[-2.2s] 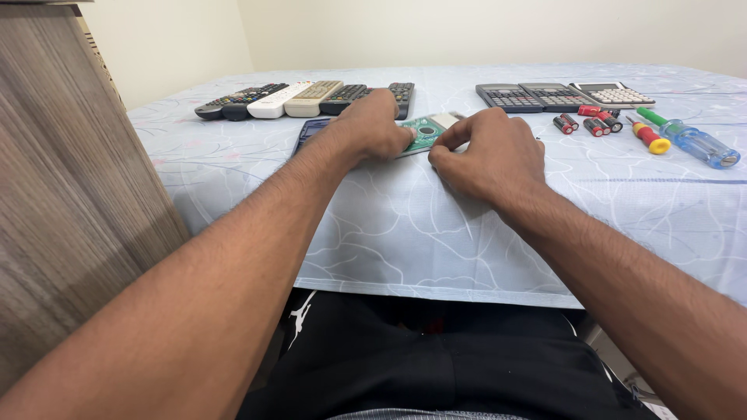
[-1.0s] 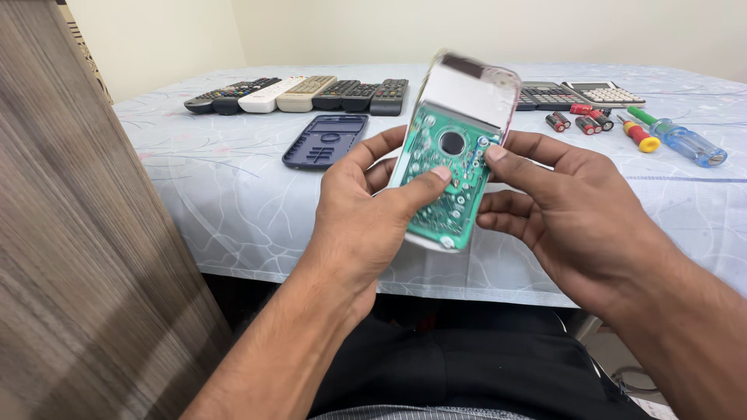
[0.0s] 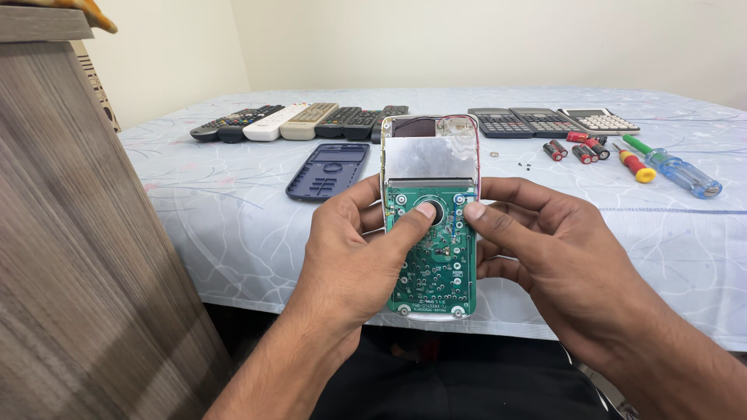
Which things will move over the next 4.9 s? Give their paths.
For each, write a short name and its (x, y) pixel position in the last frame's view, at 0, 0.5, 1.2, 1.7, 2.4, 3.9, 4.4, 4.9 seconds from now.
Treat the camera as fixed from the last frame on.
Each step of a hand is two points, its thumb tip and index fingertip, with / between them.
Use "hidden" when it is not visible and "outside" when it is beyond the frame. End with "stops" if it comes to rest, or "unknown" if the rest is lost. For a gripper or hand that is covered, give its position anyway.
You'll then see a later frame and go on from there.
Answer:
opened calculator with green circuit board: (431, 218) (451, 217) (456, 205) (484, 238) (439, 293) (433, 292) stops
left hand: (428, 212)/(429, 194) (428, 206)/(444, 193) (431, 191)/(447, 190) (463, 223)/(481, 213) (449, 187)/(455, 200) (421, 188)/(433, 194) stops
right hand: (472, 211)/(462, 200) (485, 201)/(468, 202) (490, 191)/(476, 185) (551, 148)/(538, 151) (496, 181)/(460, 187) (449, 215)/(444, 186) (454, 220)/(451, 196) (452, 217)/(449, 191)

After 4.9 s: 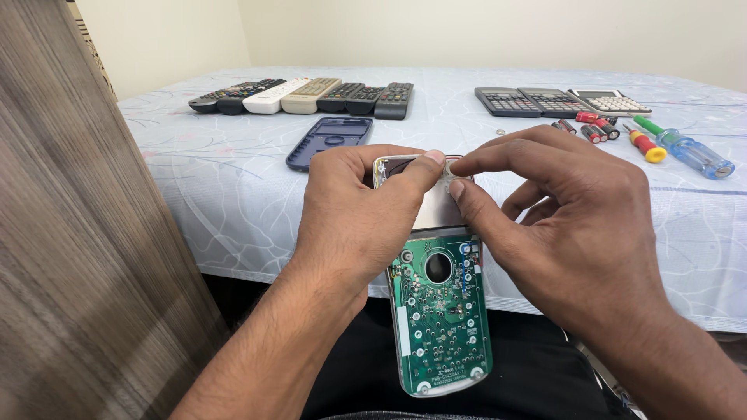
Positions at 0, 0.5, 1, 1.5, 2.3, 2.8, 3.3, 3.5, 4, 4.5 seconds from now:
opened calculator with green circuit board: (438, 272) (425, 275) (446, 255) (457, 228) (459, 155) (445, 148) (439, 157) (438, 154) (457, 150) (457, 150)
left hand: (437, 161)/(443, 168) (425, 166)/(434, 181) (426, 144)/(437, 160) (418, 157)/(433, 164) (454, 205)/(418, 138) (423, 182)/(430, 122) (431, 180)/(426, 158) (432, 182)/(421, 147) (484, 129)/(486, 124) (496, 141)/(492, 131)
right hand: (463, 193)/(462, 166) (454, 200)/(448, 175) (467, 193)/(455, 197) (495, 165)/(474, 169) (512, 149)/(511, 151) (520, 167)/(520, 167) (513, 178)/(516, 173) (504, 175)/(512, 170) (518, 126)/(521, 117) (508, 141)/(510, 134)

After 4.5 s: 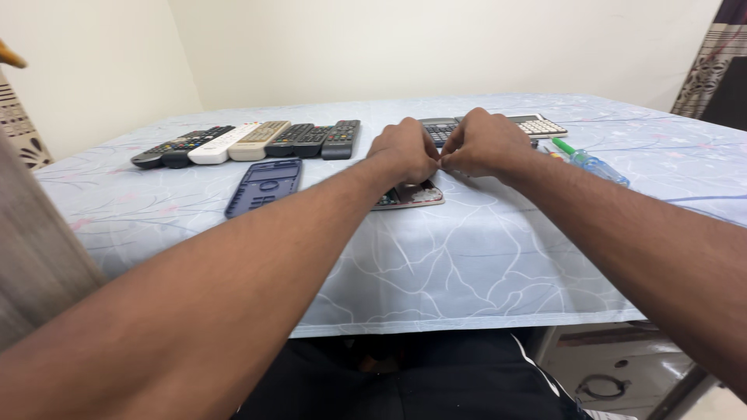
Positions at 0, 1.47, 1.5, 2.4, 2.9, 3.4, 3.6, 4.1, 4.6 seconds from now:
small silver button cell battery: hidden (427, 142) (425, 143) (436, 132) (456, 134) (459, 133) (460, 140) (463, 130) (464, 141)
left hand: (436, 168)/(431, 159) (419, 140)/(420, 161) (418, 142)/(419, 163) (431, 140)/(433, 142) (449, 133)/(456, 153) (446, 129)/(453, 155) (450, 135)/(455, 146) (470, 142)/(466, 120) (465, 147)/(453, 147)
right hand: (447, 167)/(448, 160) (428, 151)/(428, 132) (428, 151)/(427, 132) (445, 143)/(440, 131) (456, 151)/(469, 131) (466, 153)/(472, 134) (465, 155)/(469, 151) (483, 134)/(472, 159) (493, 146)/(475, 159)

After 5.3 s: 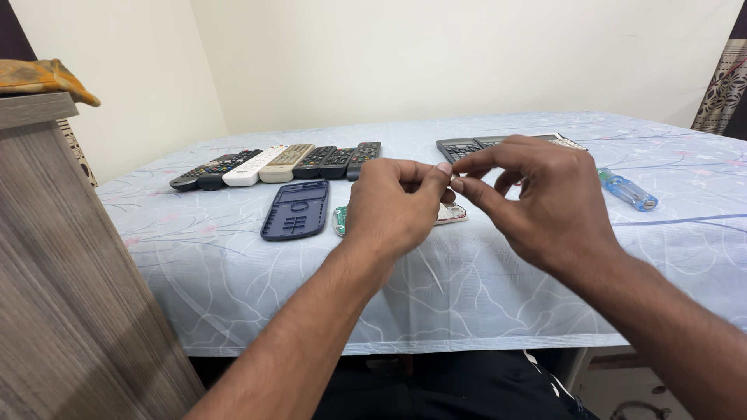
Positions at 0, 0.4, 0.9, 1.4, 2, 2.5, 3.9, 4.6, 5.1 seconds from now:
opened calculator with green circuit board: (400, 217) (400, 217) (402, 209) (397, 203) (396, 203) (395, 201) (392, 195) stops
small silver button cell battery: (453, 176) (453, 172) (453, 200) (453, 203) (450, 204) (449, 204) (451, 192) stops
left hand: (446, 168)/(452, 192) (447, 164)/(451, 182) (445, 228)/(417, 188) (443, 226)/(420, 172) (442, 225)/(420, 172) (442, 223)/(420, 171) (446, 204)/(420, 152) (439, 202)/(423, 147) (436, 201)/(418, 152)
right hand: (460, 187)/(460, 174) (462, 181)/(463, 170) (458, 205)/(458, 203) (461, 210)/(458, 203) (460, 211)/(455, 202) (462, 209)/(459, 203) (461, 199)/(472, 178) (463, 199)/(481, 175) (457, 202)/(454, 190)

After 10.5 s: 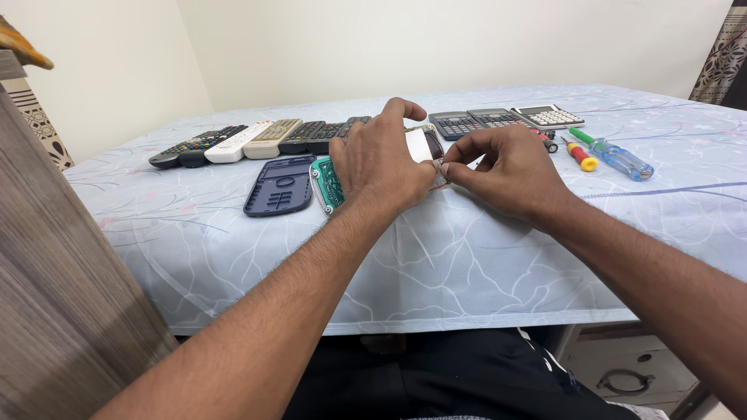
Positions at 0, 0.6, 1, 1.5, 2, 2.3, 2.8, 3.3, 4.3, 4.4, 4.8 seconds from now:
opened calculator with green circuit board: (381, 169) (381, 168) (376, 165) (373, 159) (376, 160) (377, 160) (380, 162) (387, 168) (408, 198) stops
small silver button cell battery: (439, 167) (437, 166) (436, 166) (434, 150) (436, 153) (437, 157) (440, 155) (440, 151) (431, 150) stops
left hand: (437, 174)/(415, 124) (432, 172)/(417, 126) (426, 173)/(409, 120) (421, 162)/(398, 109) (427, 161)/(399, 110) (431, 161)/(403, 113) (430, 162)/(406, 115) (433, 163)/(399, 119) (427, 161)/(426, 158) (427, 162)/(425, 159) (429, 164)/(425, 151)
right hand: (447, 174)/(450, 164) (444, 172)/(452, 167) (442, 170)/(447, 159) (439, 155)/(440, 163) (432, 160)/(441, 163) (441, 160)/(442, 163) (439, 162)/(442, 164) (439, 169)/(442, 162) (443, 151)/(443, 147) (443, 150)/(446, 146) (450, 146)/(450, 141)

